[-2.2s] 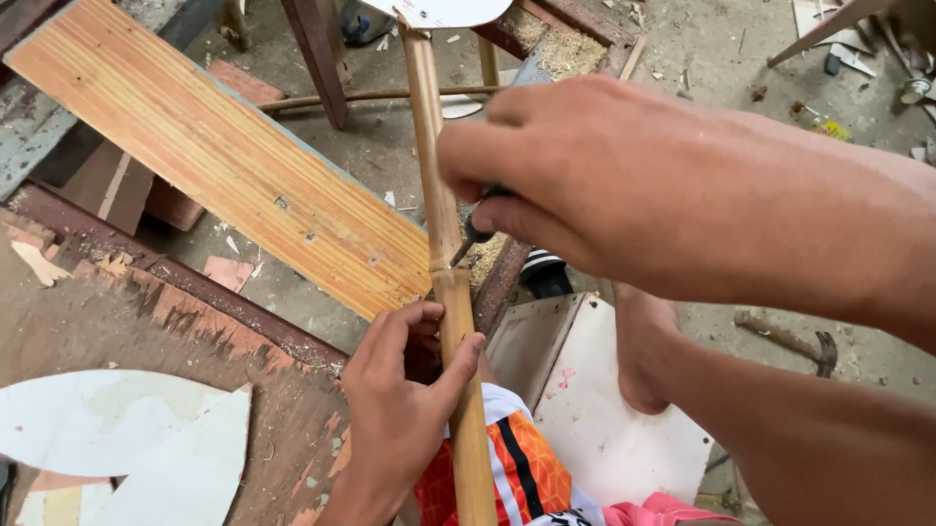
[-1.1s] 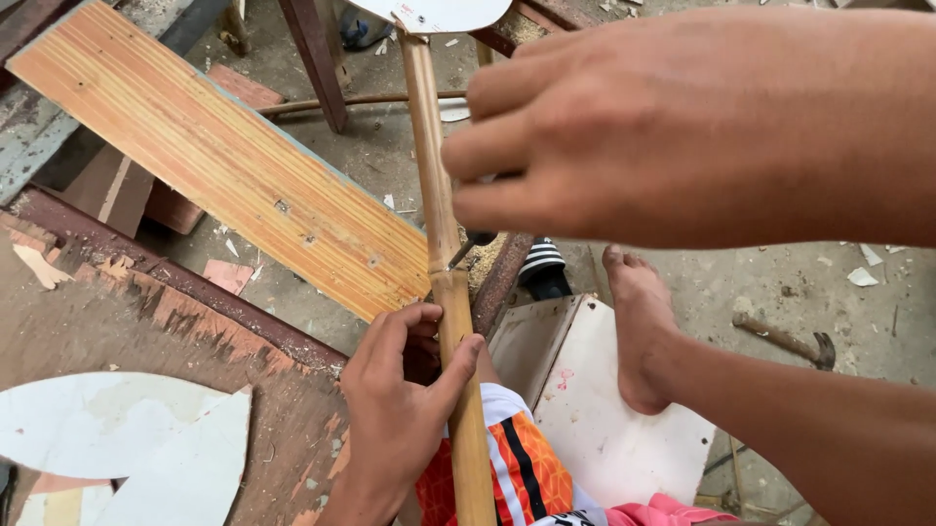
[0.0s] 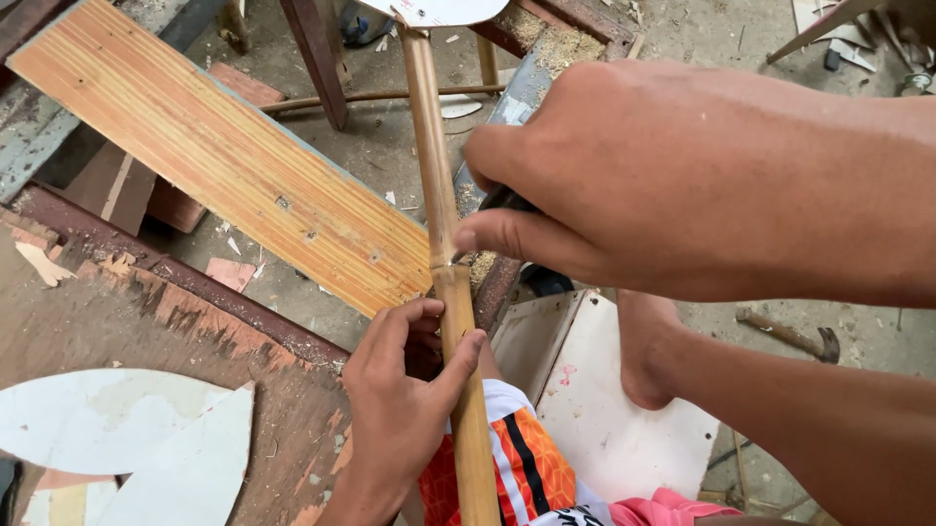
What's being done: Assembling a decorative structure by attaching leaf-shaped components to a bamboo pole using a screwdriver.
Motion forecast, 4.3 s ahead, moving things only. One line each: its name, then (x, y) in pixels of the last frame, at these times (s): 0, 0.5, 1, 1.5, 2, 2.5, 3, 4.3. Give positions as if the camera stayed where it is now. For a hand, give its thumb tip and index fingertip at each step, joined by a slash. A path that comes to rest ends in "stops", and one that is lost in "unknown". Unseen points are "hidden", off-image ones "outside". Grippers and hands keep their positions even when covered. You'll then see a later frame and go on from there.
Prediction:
black-handled screwdriver: (499, 203) (519, 223) (509, 241) (610, 175) (627, 200) hidden hidden hidden
small metal screw: hidden hidden hidden hidden (453, 264) (458, 294) (465, 331) hidden
left hand: (477, 334)/(441, 308) (478, 333)/(442, 307) (479, 335)/(443, 310) (478, 336)/(442, 311) (478, 336)/(443, 313) (449, 320)/(429, 299) (457, 333)/(454, 334) (487, 344)/(485, 333)
right hand: (460, 239)/(562, 191) (577, 226)/(563, 194) (554, 246)/(555, 224) (511, 254)/(484, 249) (504, 253)/(498, 252) (474, 318)/(489, 316) (484, 329)/(516, 334) (491, 324)/(531, 328)

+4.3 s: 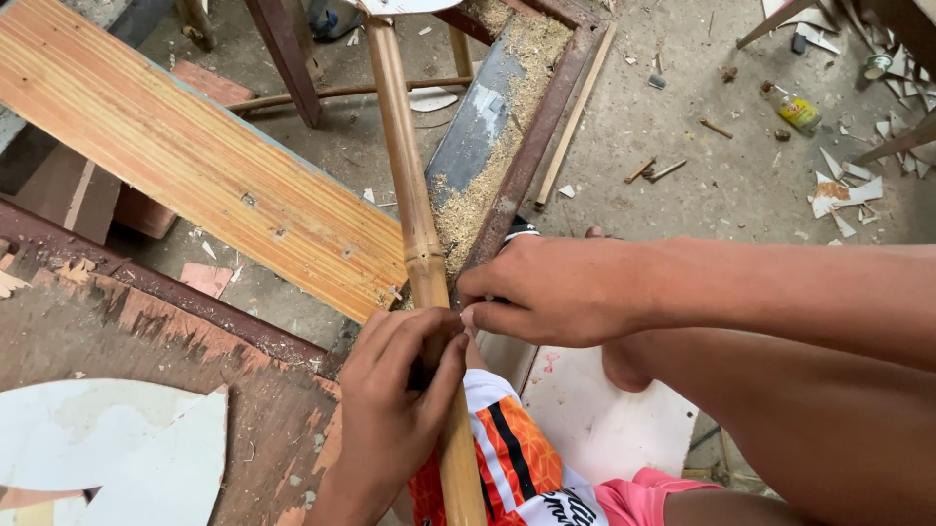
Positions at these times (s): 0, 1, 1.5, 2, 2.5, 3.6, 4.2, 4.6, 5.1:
black-handled screwdriver: hidden (563, 304) (606, 280) (669, 300) (712, 306) (751, 322) (741, 299) (774, 230) (679, 207)
stained white leaf cutout: (79, 430) (79, 430) (79, 430) (79, 430) (79, 430) (79, 430) (92, 393) (462, 381) (341, 319)
plain white leaf cutout: (162, 475) (162, 475) (162, 475) (162, 475) (162, 475) outside outside (532, 205) (556, 142)
left hand: (462, 335)/(458, 324) (446, 332)/(417, 257) (438, 330)/(411, 266) (442, 324)/(412, 276) outside outside outside (438, 293)/(439, 284) (298, 280)/(281, 256)
right hand: (466, 315)/(506, 318) (555, 313)/(586, 314) (605, 291)/(630, 288) (657, 315)/(676, 325) (694, 326)/(709, 342) (606, 327)/(611, 231) (726, 307)/(737, 319) (683, 236)/(657, 196) (610, 119)/(611, 138)

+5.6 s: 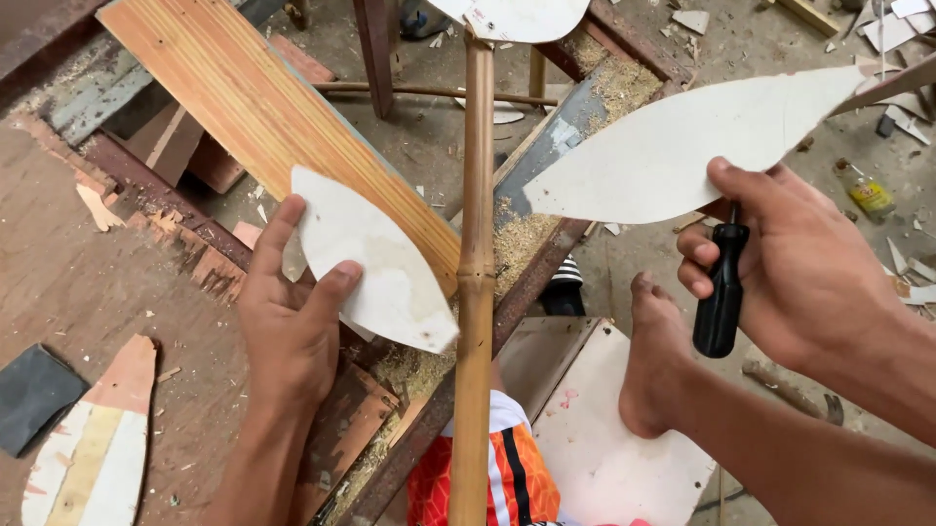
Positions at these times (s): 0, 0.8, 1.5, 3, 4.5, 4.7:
black-handled screwdriver: (725, 263) (649, 245) (608, 254) (606, 249) (530, 249) (560, 229)
stained white leaf cutout: (373, 262) (415, 196) (409, 197) (407, 192) (290, 149) (291, 149)
plain white leaf cutout: (690, 149) (599, 178) (544, 215) (550, 215) (424, 137) (424, 135)
left hand: (352, 268)/(295, 207) (410, 203)/(373, 170) (409, 208)/(373, 173) (410, 210)/(341, 160) (351, 195)/(269, 160) (352, 195)/(272, 158)
right hand: (712, 161)/(742, 194) (635, 175)/(628, 161) (573, 209)/(599, 195) (579, 204)/(603, 197) (532, 253)/(533, 255) (539, 233)/(542, 239)

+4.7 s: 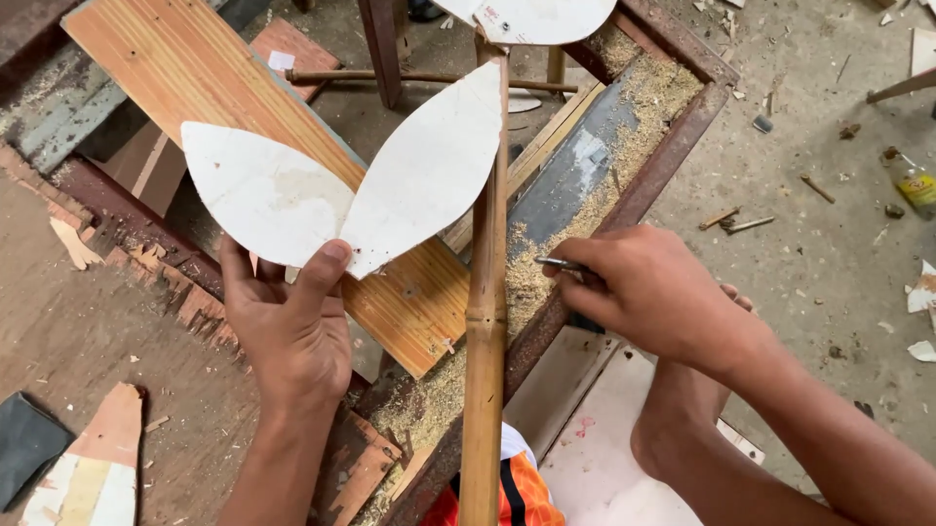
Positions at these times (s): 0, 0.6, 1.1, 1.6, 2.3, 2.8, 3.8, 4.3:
black-handled screwdriver: (582, 272) (546, 285) (666, 267) (672, 273) (492, 423) (597, 340) (442, 278) (441, 310)
bamboo pole with attached leaves: (486, 317) (486, 317) (486, 317) (486, 317) (486, 317) (556, 256) (550, 226) (550, 226)
stained white leaf cutout: (271, 197) (277, 201) (274, 201) (276, 203) (271, 204) (202, 214) (313, 260) (319, 281)
plain white leaf cutout: (427, 168) (432, 168) (427, 172) (428, 172) (429, 169) (382, 176) (413, 227) (436, 239)
left hand: (343, 247)/(254, 199) (346, 249)/(255, 198) (345, 249)/(253, 200) (344, 249)/(256, 199) (345, 251)/(249, 197) (313, 255)/(214, 219) (317, 308)/(260, 275) (333, 329)/(278, 307)
right hand: (558, 277)/(561, 280) (524, 286)/(558, 296) (644, 236)/(622, 235) (657, 253)/(630, 245) (484, 391)/(442, 399) (565, 363)/(528, 350) (452, 277)/(393, 255) (438, 321)/(400, 282)

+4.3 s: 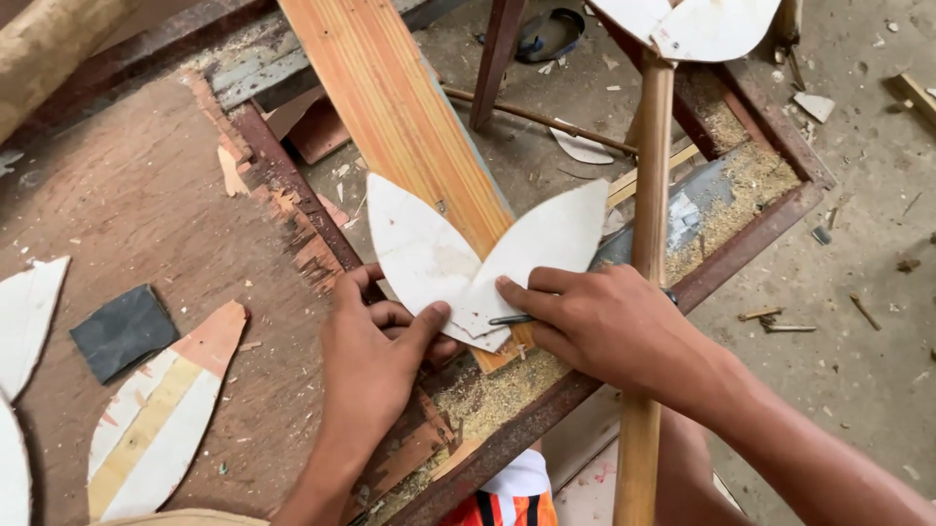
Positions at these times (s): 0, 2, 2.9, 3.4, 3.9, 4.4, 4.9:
black-handled screwdriver: (534, 317) (732, 337) (704, 162) (628, 249) (643, 256) (717, 230) (604, 289)
bamboo pole with attached leaves: (646, 270) (220, 225) (226, 324) stops
stained white leaf cutout: (427, 263) (437, 299) (416, 373) (486, 290) (498, 322) (454, 420) (450, 386)
plain white leaf cutout: (535, 254) (547, 300) (610, 227) (512, 214) (527, 226) (602, 252) (513, 197)
orange striped wooden plank: (405, 139) (405, 139) (405, 139) (419, 155) (430, 206) stops
left hand: (442, 306)/(393, 275) (73, 343)/(70, 312) (359, 351)/(367, 340) (432, 250)/(448, 250) (440, 292)/(441, 285) (395, 379)/(406, 351) (417, 334)/(398, 309)
right hand: (530, 326)/(502, 282) (676, 333)/(713, 372) (655, 198)/(668, 203) (567, 197)/(563, 234) (585, 211)/(616, 241) (666, 225)/(693, 256) (564, 209)/(579, 256)

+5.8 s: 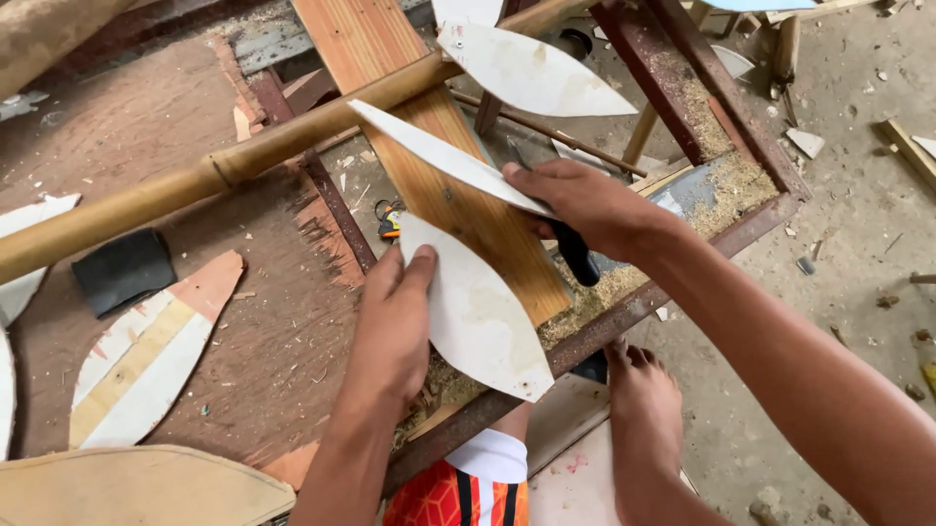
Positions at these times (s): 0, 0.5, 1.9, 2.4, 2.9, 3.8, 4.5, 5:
black-handled screwdriver: (563, 234) (613, 204) (714, 204) (671, 229) (664, 242) (666, 251) (633, 313) (601, 326)
stained white leaf cutout: (474, 310) (438, 325) (457, 376) (456, 373) (454, 378) (446, 381) stops
plain white leaf cutout: (453, 161) (504, 221) (637, 279) (610, 307) stops
orange striped wooden plank: (417, 134) (432, 155) stops
left hand: (425, 253)/(441, 245) (381, 281)/(388, 262) (481, 410)/(424, 342) (525, 388)/(488, 325) (529, 386)/(487, 328) (549, 367)/(532, 331) stops
right hand: (500, 168)/(516, 212) (574, 196)/(586, 229) (669, 230)/(674, 244) (628, 271)/(658, 256) (622, 273)/(650, 258) (625, 277)/(650, 259) (615, 316)/(578, 295) (559, 345)/(551, 346)

